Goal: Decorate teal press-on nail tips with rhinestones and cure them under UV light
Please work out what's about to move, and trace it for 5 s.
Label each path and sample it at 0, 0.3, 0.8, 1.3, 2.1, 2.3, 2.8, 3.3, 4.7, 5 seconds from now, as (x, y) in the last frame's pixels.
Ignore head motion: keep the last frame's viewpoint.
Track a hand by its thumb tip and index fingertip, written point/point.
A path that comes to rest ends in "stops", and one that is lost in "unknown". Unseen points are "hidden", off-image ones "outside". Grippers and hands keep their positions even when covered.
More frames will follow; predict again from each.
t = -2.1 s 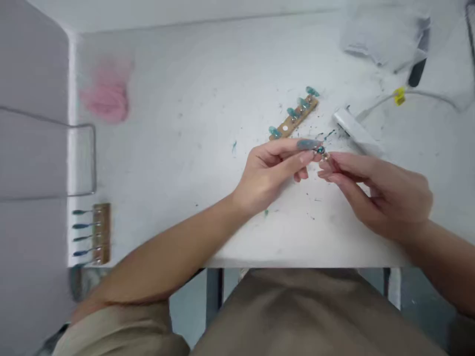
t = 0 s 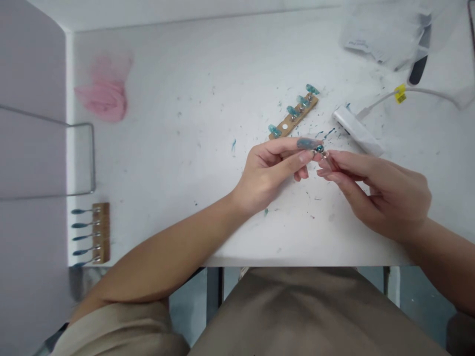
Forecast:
rose-gold magnetic nail pen: (330, 164) (333, 159) (340, 152) (334, 161) (327, 167) (330, 163) (326, 168) (327, 166) (331, 162) (330, 163)
left hand: (317, 154)/(319, 148) (318, 155)/(315, 151) (314, 150)/(318, 147) (313, 152)/(308, 150) (314, 157)/(315, 150) (314, 156)/(314, 150) (315, 157)/(314, 149) (314, 156)/(314, 150) (316, 156)/(316, 152) (316, 156)/(317, 152)
right hand: (333, 171)/(321, 164) (334, 167)/(326, 160) (341, 168)/(333, 151) (336, 170)/(328, 163) (329, 176)/(319, 167) (332, 172)/(323, 162) (331, 177)/(318, 166) (332, 175)/(321, 163) stops

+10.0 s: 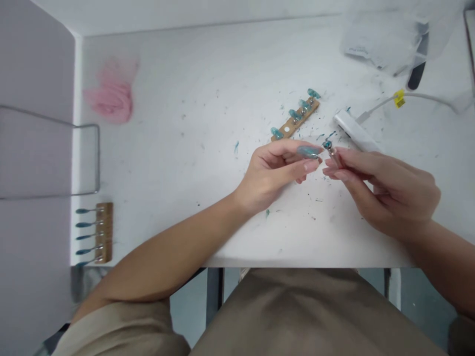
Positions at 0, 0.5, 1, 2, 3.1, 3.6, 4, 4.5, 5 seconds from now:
rose-gold magnetic nail pen: (336, 160) (334, 167) (332, 170) (328, 173) (361, 147) (322, 173) (317, 175) (315, 177) (325, 186)
right hand: (339, 173)/(327, 162) (336, 178)/(319, 168) (334, 180)/(317, 171) (332, 181)/(310, 174) (356, 141)/(345, 137) (324, 179)/(321, 172) (318, 177)/(318, 174) (315, 177)/(312, 171) unknown

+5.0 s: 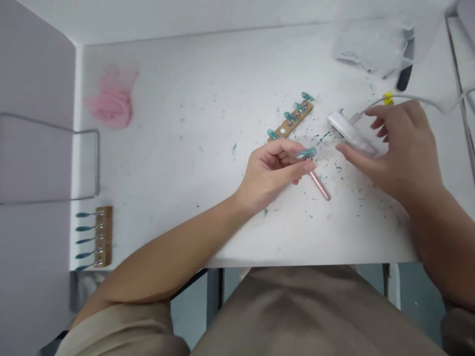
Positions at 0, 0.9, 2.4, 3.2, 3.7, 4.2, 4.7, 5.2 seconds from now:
teal nail tip on metal stand: (307, 154) (320, 164) (377, 138) (348, 133) (332, 156) (319, 146) (322, 145) (323, 144)
white handheld UV lamp: (352, 134) (436, 99) (471, 111) (465, 101) (452, 93) (472, 104) (457, 113) (445, 115)
left hand: (316, 168)/(308, 158) (326, 179)/(321, 171) (390, 155)/(381, 145) (354, 149)/(349, 141) (332, 168)/(324, 163) (321, 155)/(316, 153) (319, 151)/(323, 147) (318, 152)/(326, 149)

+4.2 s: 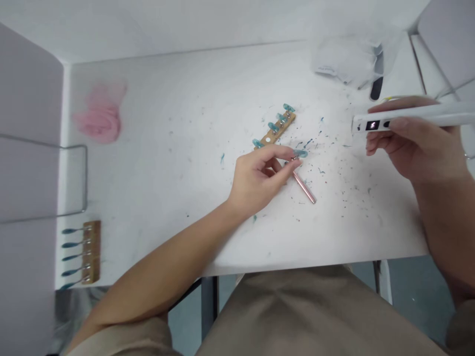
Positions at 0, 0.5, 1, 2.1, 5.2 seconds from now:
teal nail tip on metal stand: (299, 154) (303, 153) (303, 152) (304, 157) (309, 158)
white handheld UV lamp: (416, 119) (408, 127) (399, 130) (391, 129) hidden
left hand: (301, 163)/(297, 161) (301, 158)/(303, 155) (300, 160)/(306, 156) (296, 159)/(305, 158) (299, 164)/(306, 162)
right hand: (388, 124)/(370, 113) (383, 135)/(377, 121) (383, 140)/(372, 123) (400, 131)/(381, 124) unknown

